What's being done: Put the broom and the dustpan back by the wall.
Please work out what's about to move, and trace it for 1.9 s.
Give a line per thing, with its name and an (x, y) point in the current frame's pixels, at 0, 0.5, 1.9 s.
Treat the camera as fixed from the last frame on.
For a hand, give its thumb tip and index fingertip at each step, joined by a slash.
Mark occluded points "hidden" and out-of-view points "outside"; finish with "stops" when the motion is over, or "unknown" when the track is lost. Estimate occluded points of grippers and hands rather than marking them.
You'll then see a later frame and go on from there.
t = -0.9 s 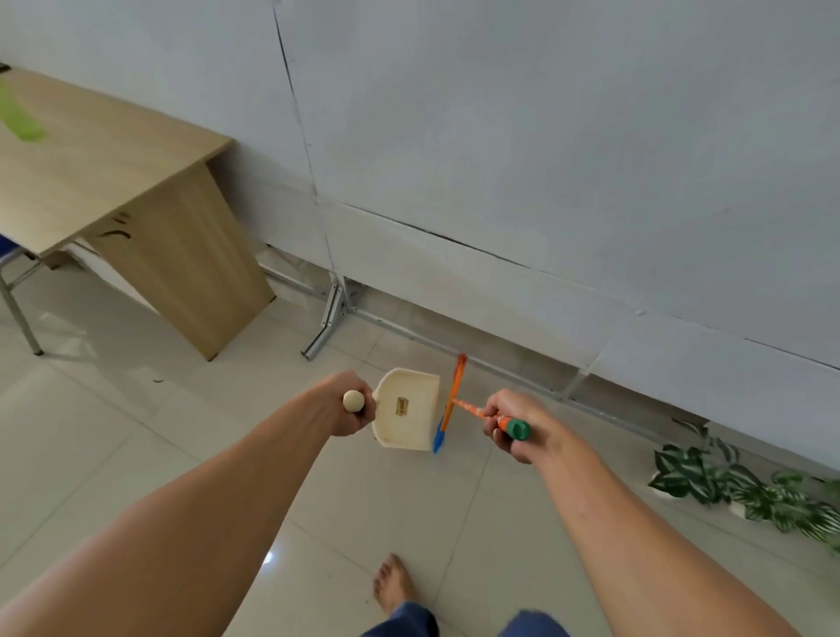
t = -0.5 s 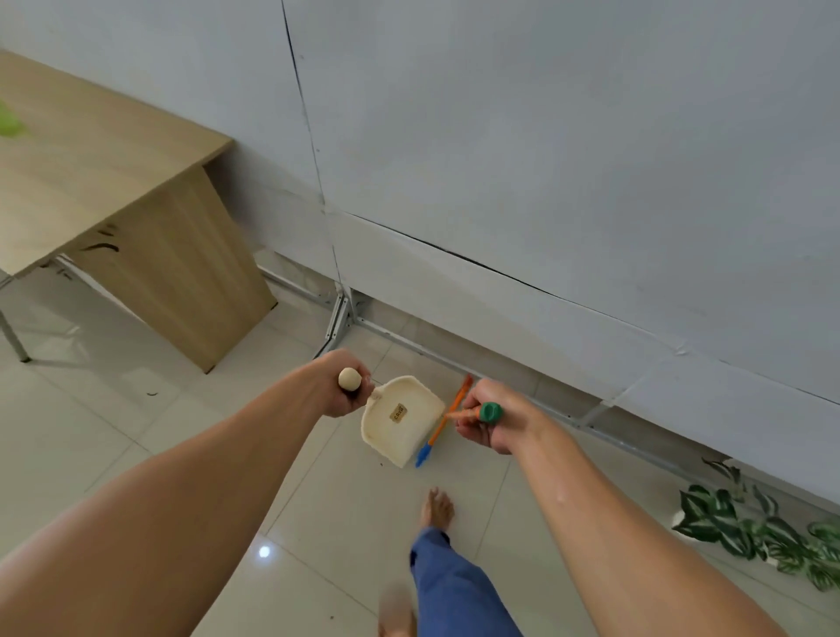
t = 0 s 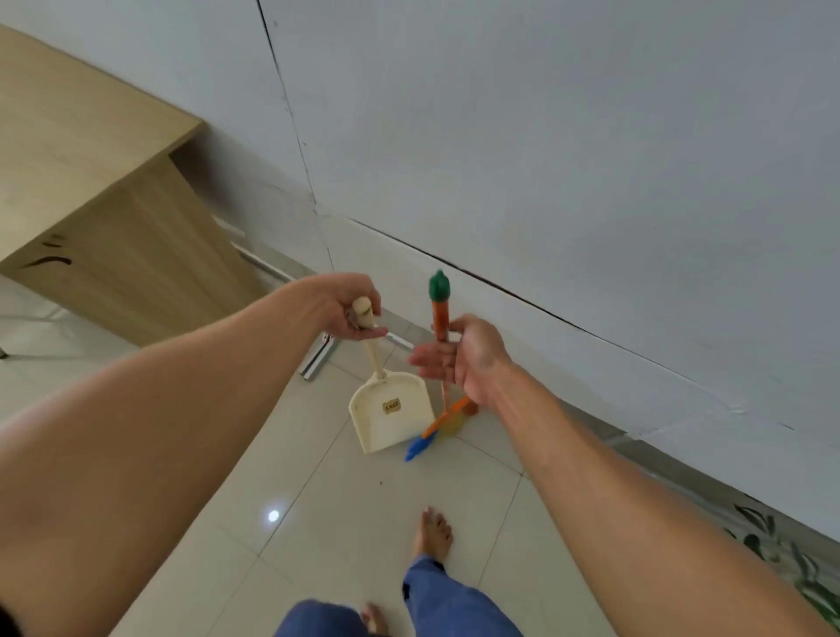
cream long-handled dustpan: (390, 405) (380, 355) (354, 290)
orange broom with multicolored bristles: (444, 387) (419, 330) (393, 269)
left hand: (375, 322)/(373, 310) (380, 244)/(365, 249) (394, 188)/(395, 183)
right hand: (450, 331)/(427, 335) (407, 262)/(417, 275) (409, 199)/(417, 206)

